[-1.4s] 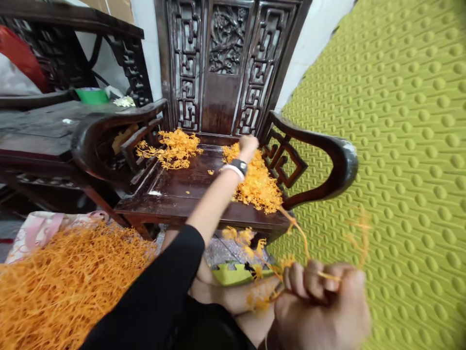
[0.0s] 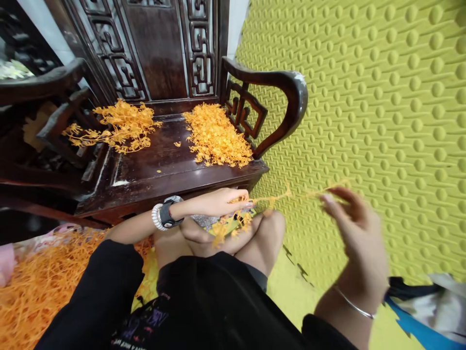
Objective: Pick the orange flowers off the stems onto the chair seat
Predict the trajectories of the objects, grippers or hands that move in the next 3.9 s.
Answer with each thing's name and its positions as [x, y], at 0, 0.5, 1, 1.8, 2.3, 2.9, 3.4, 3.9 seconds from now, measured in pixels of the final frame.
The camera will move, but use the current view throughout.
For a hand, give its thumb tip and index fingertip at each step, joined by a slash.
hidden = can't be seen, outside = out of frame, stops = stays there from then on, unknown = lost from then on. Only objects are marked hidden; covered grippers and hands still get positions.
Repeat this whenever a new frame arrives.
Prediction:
orange flower stem: [273, 199] [246, 231] [259, 257] [289, 204] [305, 177] [293, 178] [300, 210] [363, 198]
left hand: [254, 202]/[247, 207] [245, 218]/[237, 225] [237, 257]/[222, 265] [221, 154]/[208, 171] [229, 123]/[227, 127] [278, 153]/[283, 136] [268, 212]/[242, 224] [207, 129]/[197, 143]
right hand: [325, 197]/[332, 192] [243, 224]/[240, 221] [268, 263]/[267, 273] unknown

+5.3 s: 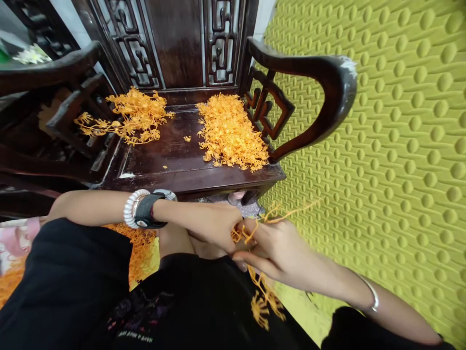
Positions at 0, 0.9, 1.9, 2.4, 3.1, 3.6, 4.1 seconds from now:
orange flower stem: [256, 248] hidden [226, 221] [195, 198] [215, 226] [230, 257] hidden
left hand: [248, 266]/[233, 250] [230, 169]/[214, 176] [99, 225]/[107, 222] [144, 218]/[139, 190] [220, 213]/[230, 214] [218, 249]/[202, 267] [172, 220]/[162, 242]

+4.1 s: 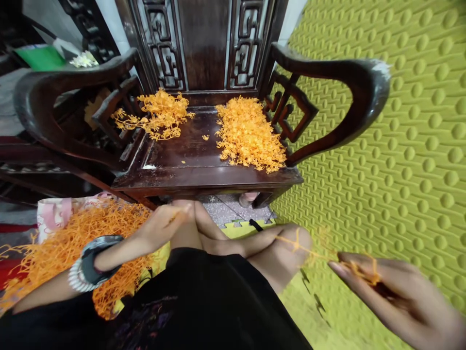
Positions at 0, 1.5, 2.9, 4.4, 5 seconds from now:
orange flower stem: hidden hidden [132, 82] [207, 184] [221, 211]
left hand: [193, 207]/[182, 226] [54, 204]/[43, 187] [121, 69]/[127, 97] [175, 171]/[176, 170] [204, 200]/[224, 195]

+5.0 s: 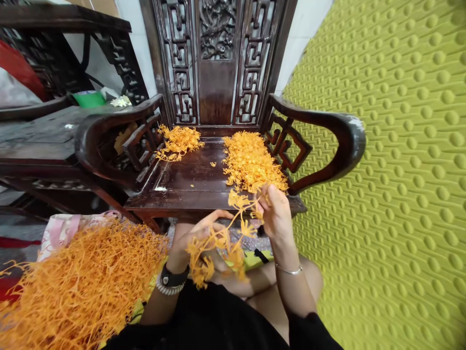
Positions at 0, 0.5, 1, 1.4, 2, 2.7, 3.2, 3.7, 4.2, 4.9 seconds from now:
orange flower stem: [227, 238] [232, 229] [235, 237] [237, 256] [216, 239] [210, 222] [205, 255] [205, 275] [207, 239] [197, 245]
left hand: [213, 227]/[230, 222] [233, 214]/[234, 222] [238, 223]/[238, 227] [236, 234]/[231, 256] [210, 219]/[207, 242] [207, 203]/[205, 225] [211, 224]/[205, 248] [203, 238]/[196, 261] [200, 205]/[202, 215] [198, 200]/[199, 205]
right hand: [267, 186]/[262, 195] [272, 189]/[251, 188] [232, 206]/[242, 190] [266, 187]/[260, 214] [288, 123]/[289, 140] [244, 175]/[226, 159] [224, 205]/[245, 221] [366, 124]/[349, 160] [241, 149]/[251, 160] [221, 240]/[204, 207]

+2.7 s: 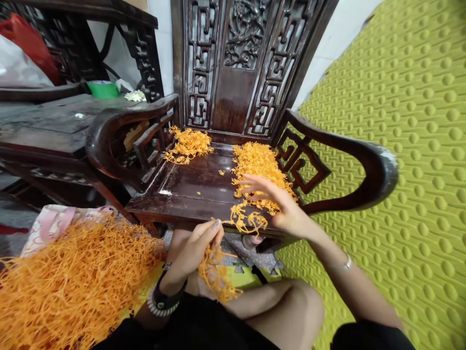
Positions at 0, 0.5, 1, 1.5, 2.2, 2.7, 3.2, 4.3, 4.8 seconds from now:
orange flower stem: [221, 243] [215, 283] [212, 306] [218, 264] [206, 269] [211, 246] [218, 254] [212, 291] [216, 296]
left hand: [220, 221]/[215, 244] [223, 246]/[213, 272] [212, 260]/[201, 284] [212, 223]/[214, 234] [209, 216]/[210, 222] [206, 220]/[212, 233] [213, 237]/[226, 238] [224, 284]/[217, 302] [223, 280]/[194, 298]
right hand: [269, 199]/[246, 175] [240, 228]/[262, 249] [425, 168]/[395, 203] [253, 161]/[263, 174] [235, 269]/[218, 226] [236, 254]/[237, 246] [223, 263]/[220, 253] [233, 262]/[239, 270] [242, 280]/[267, 293]

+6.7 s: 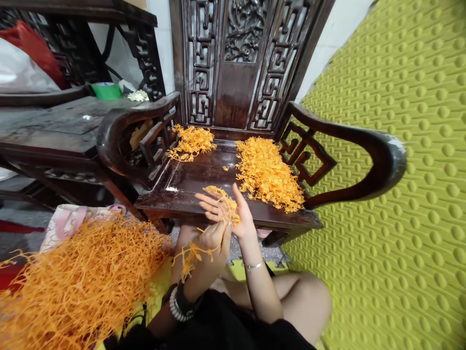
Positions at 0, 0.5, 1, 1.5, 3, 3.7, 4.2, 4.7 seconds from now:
orange flower stem: [215, 224] [218, 227] [214, 236] [232, 257] [205, 235] [204, 216] [218, 232] [235, 228]
right hand: [233, 182]/[208, 189] [246, 195]/[259, 187] [235, 185]/[236, 192] [307, 183]/[303, 208] [422, 140]/[348, 155] [211, 236]/[202, 230] [236, 235]/[226, 218] [248, 214]/[257, 198]

